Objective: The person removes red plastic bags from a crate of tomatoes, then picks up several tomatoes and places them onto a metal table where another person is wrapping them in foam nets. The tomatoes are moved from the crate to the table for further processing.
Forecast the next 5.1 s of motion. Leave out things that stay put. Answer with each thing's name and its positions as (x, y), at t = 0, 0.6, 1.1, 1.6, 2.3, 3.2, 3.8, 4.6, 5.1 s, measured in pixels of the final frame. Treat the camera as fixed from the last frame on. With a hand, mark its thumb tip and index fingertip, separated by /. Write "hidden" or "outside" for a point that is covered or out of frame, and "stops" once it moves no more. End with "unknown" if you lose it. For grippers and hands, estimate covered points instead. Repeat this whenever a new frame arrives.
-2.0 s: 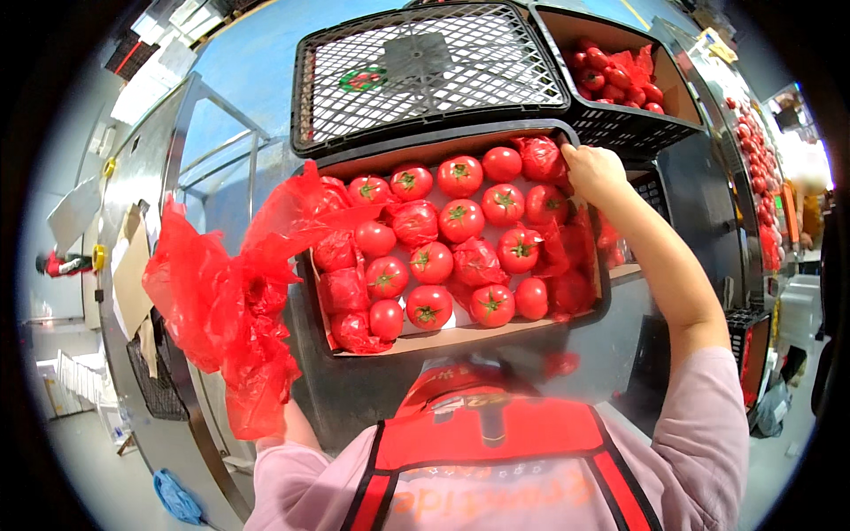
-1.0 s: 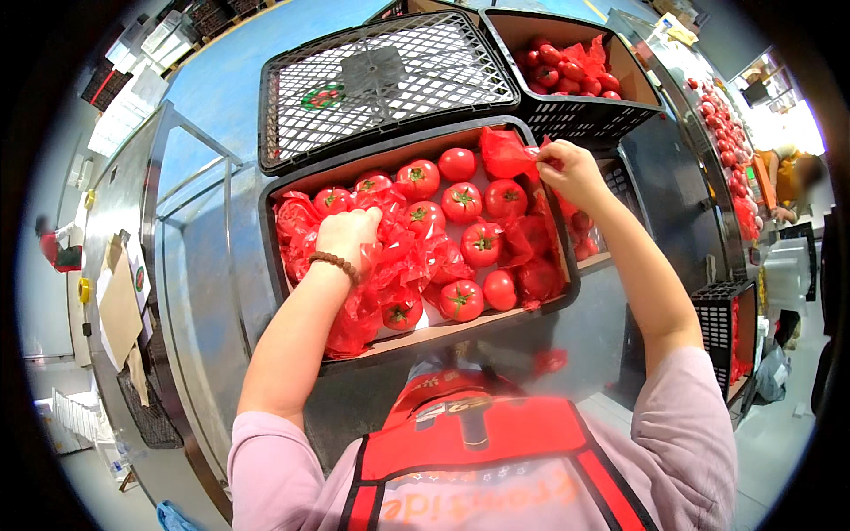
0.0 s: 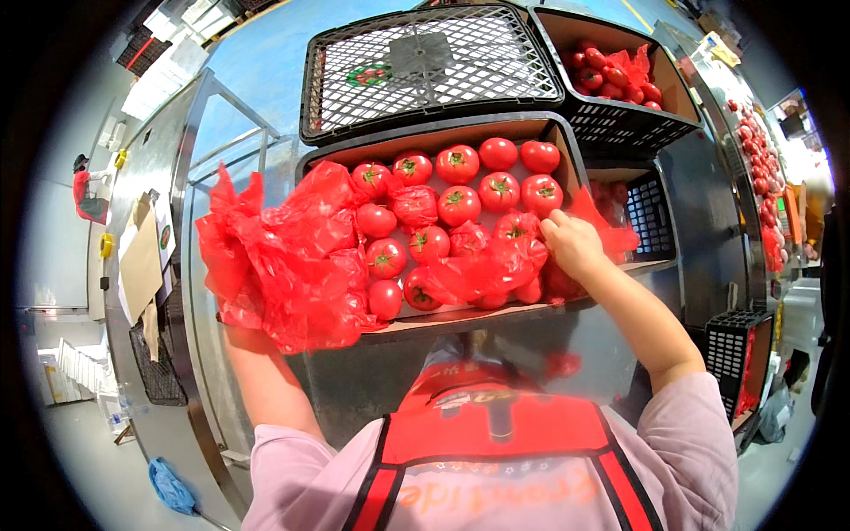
bunch of red plastic bags: (286, 259) (458, 317) (408, 253) (312, 206) (253, 290) (333, 269) (261, 323) hidden hidden
red plastic bag: hidden (549, 224) (562, 212) (584, 270) (576, 284) hidden hidden hidden hidden
red plastic bag: (330, 188) (330, 188) (330, 188) (330, 188) (330, 188) (330, 188) (330, 188) (386, 277) (386, 267)
left hand: (244, 222)/(232, 192) (474, 291)/(485, 265) (399, 213)/(392, 199) (289, 178)/(304, 169) (257, 275)/(275, 254) (316, 281)/(337, 262) (235, 320)/(258, 287) unknown
right hand: (548, 235)/(551, 233) (571, 231)/(574, 221) (584, 222)/(591, 211) (594, 232)/(598, 222) (588, 272)/(591, 260) (322, 354)/(300, 322) (284, 272)/(287, 222) (314, 252)/(311, 227) (322, 244)/(328, 232)

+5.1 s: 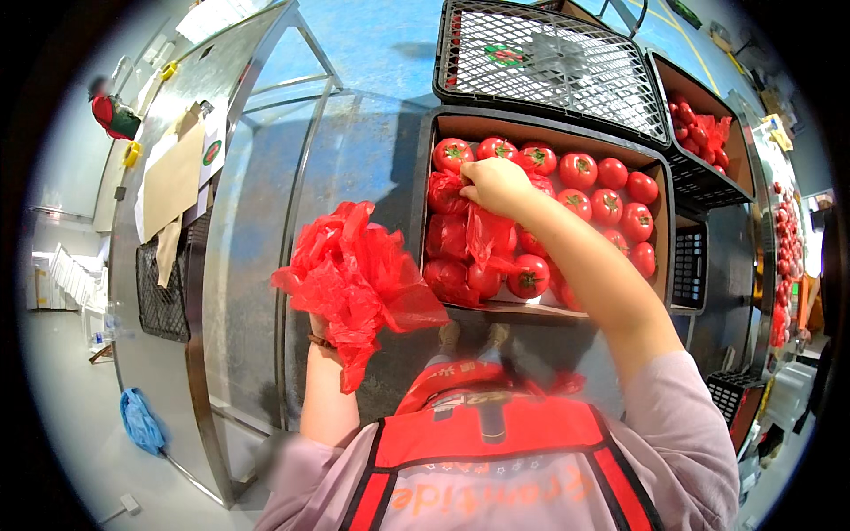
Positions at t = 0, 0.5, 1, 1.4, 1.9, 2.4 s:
red plastic bag: (489, 239) (536, 241) (526, 287) (541, 251) (553, 315) (596, 302)
red plastic bag: (446, 191) (502, 193) hidden hidden hidden hidden
red plastic bag: (448, 236) (448, 236) (457, 232) (490, 175) hidden hidden
red plastic bag: (449, 281) (449, 281) (449, 281) (449, 281) (449, 281) (475, 272)
right hand: (467, 194)/(474, 184) (551, 177)/(553, 168) (501, 238)/(487, 224) (526, 200)/(518, 170) (505, 272)/(491, 265) (552, 253)/(539, 230)

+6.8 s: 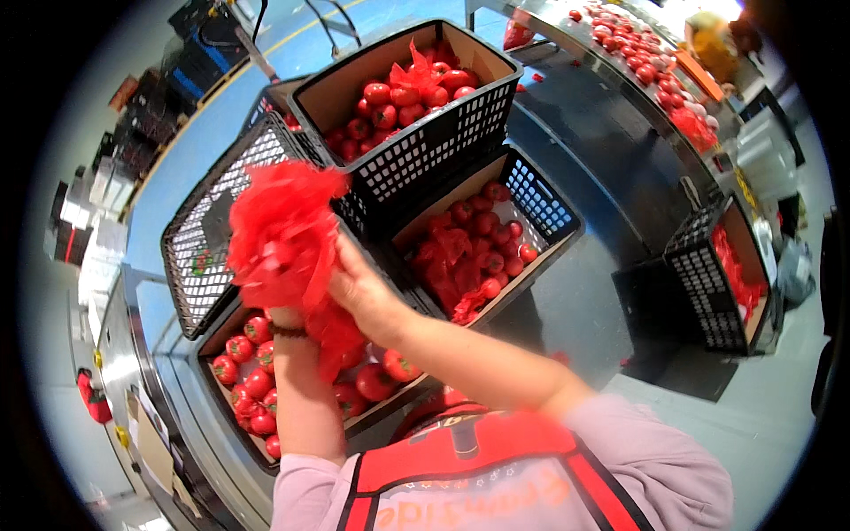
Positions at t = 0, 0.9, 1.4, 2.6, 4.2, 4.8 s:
bunch of red plastic bags: (286, 239) (357, 149) (345, 170) stops
red tomato: hidden hidden hidden (252, 491) (275, 505) (277, 482)
red tomato: hidden (261, 355) (261, 355) (266, 336) (290, 465) (303, 431)
red tomato: hidden hidden hidden (280, 453) (277, 453) (258, 440)
right hand: (325, 275)/(324, 235) (384, 160)/(377, 148) (300, 265)/(286, 250) (238, 383)/(224, 378) (295, 459)/(275, 438) (264, 393)/(246, 378)

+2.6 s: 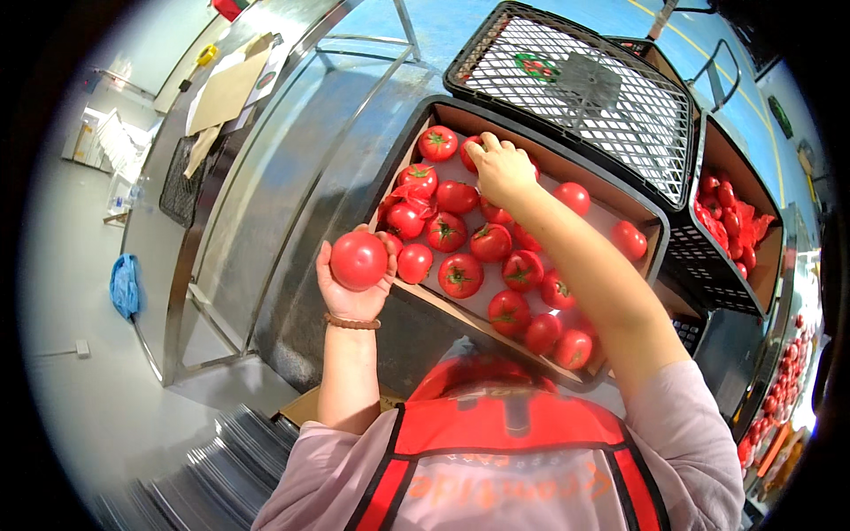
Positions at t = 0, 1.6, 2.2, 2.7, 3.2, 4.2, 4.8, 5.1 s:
red tomato: (359, 259) (376, 305) (434, 299) (390, 294) (429, 278) (461, 272) (498, 260) (592, 287)
red tomato: (474, 153) (354, 249) (408, 244) (356, 250) (390, 229) (458, 207) (472, 197) (494, 187)
red tomato: (460, 275) (457, 270) (488, 252) (435, 243) (485, 235) (522, 235) (558, 229) (649, 267)
red tomato: (628, 240) (628, 240) (628, 240) (628, 240) (631, 224) hidden (637, 296) (647, 380)
red tomato: (607, 264) (607, 264) (607, 264) (607, 264) (607, 264) (603, 264) (615, 248) (665, 327)
left hand: (322, 243)/(363, 227) (329, 260)/(393, 235) (395, 237)/(456, 223) (349, 240)/(405, 219) (392, 216)/(455, 206) (430, 202)/(498, 198) (469, 193)/(534, 194) (587, 231)/(623, 227)
right hand: (482, 169)/(472, 147) (460, 294)/(463, 254) (511, 216)/(515, 186) (544, 191)/(548, 167) (643, 212)/(640, 200) (601, 288)/(613, 252) (632, 276)/(630, 232) (711, 371)/(692, 315)

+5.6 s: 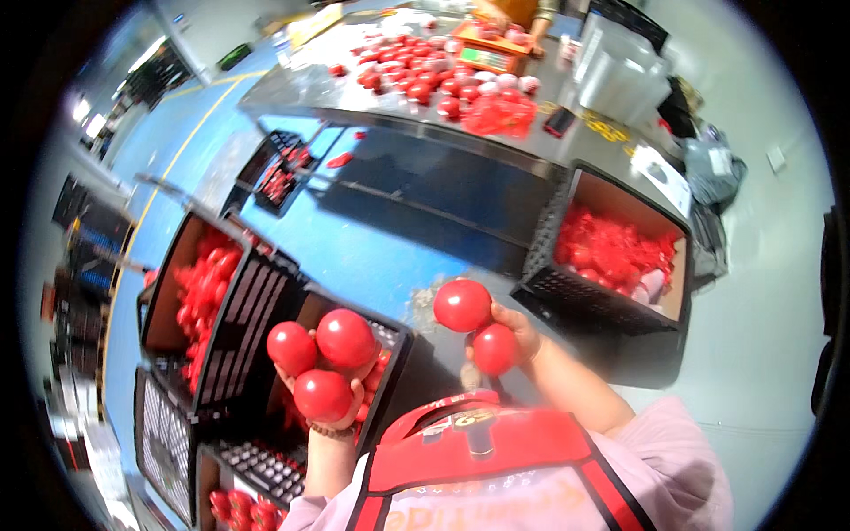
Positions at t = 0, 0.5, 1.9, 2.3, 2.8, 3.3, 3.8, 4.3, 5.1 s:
red tomato: (323, 396) (455, 152) (399, 60) (386, 57) (401, 56) (403, 57) (405, 60) stops
red tomato: (292, 348) (455, 116) (398, 50) (388, 48) (404, 46) (405, 47) (408, 52) stops
red tomato: (345, 339) (492, 137) (423, 58) (411, 56) (427, 55) (428, 56) (431, 61) stops
red tomato: (494, 349) (593, 222) (511, 44) (520, 54) (505, 44) (518, 53) (543, 90) stops
red tomato: (462, 305) (591, 186) (509, 31) (520, 38) (502, 32) (510, 39) stops
left hand: (305, 377)/(298, 336) (433, 114)/(471, 118) (383, 45)/(409, 51) (373, 44)/(401, 47) (388, 45)/(413, 43) (389, 45)/(416, 45) (394, 48)/(421, 54) (394, 53)/(418, 58) (401, 50)/(423, 57)
right hand: (495, 303)/(458, 292) (614, 201)/(583, 193) (517, 34)/(518, 38) (534, 45)/(523, 47) (508, 33)/(514, 39) (512, 46)/(522, 42) (545, 79)/(551, 88) (540, 73)/(551, 77) (534, 88)/(553, 88)

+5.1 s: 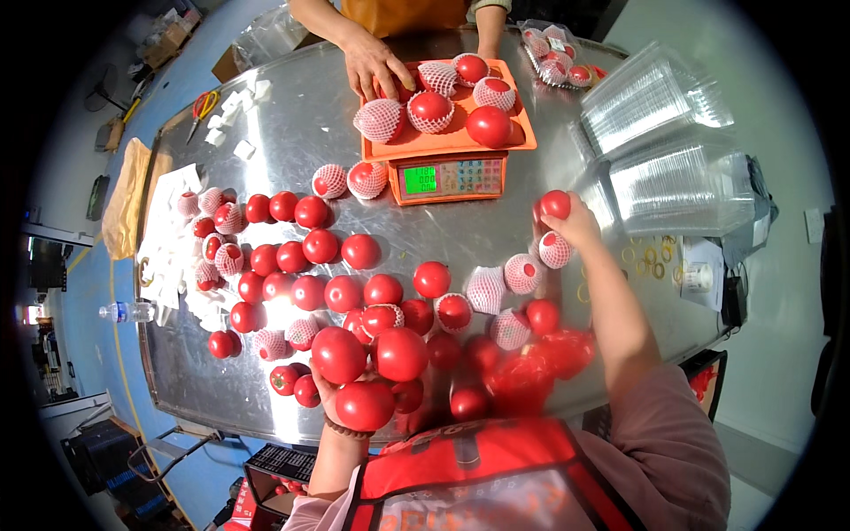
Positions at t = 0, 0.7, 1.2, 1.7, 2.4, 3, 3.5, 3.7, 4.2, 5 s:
red tomato: (364, 405) (366, 404) (367, 399) (361, 397) (336, 404) (347, 390) (342, 396) (342, 402) (363, 411) (388, 387)
red tomato: (339, 354) (341, 353) (343, 348) (336, 346) (308, 360) (321, 344) (315, 350) (316, 356) (337, 358) (366, 324)
red tomato: (400, 354) (401, 354) (404, 348) (397, 347) (365, 355) (381, 342) (375, 347) (374, 352) (399, 361) (431, 336)
red tomato: (555, 204) (554, 204) (555, 203) (510, 135) hidden hidden hidden hidden hidden hidden
tomato in foam net: (494, 93) (494, 93) (494, 93) (494, 93) (494, 93) (496, 97) (506, 93) (547, 95) (576, 200) (486, 269)
left hand: (311, 356)/(359, 337) (311, 357)/(359, 339) (312, 350)/(358, 330) (310, 349)/(356, 331) (289, 357)/(331, 339) (303, 342)/(345, 329) (294, 350)/(334, 337) (292, 355)/(332, 340) (310, 362)/(356, 348) (321, 330)/(383, 305)
right hand: (546, 218)/(570, 193) (545, 218)/(568, 194) (546, 218)/(569, 194) (495, 155)/(520, 105) (435, 35)/(441, 33) (483, 77)/(493, 63) (486, 88)/(503, 60) (556, 83)/(553, 76) (598, 184)/(570, 174) (442, 379)/(420, 321)

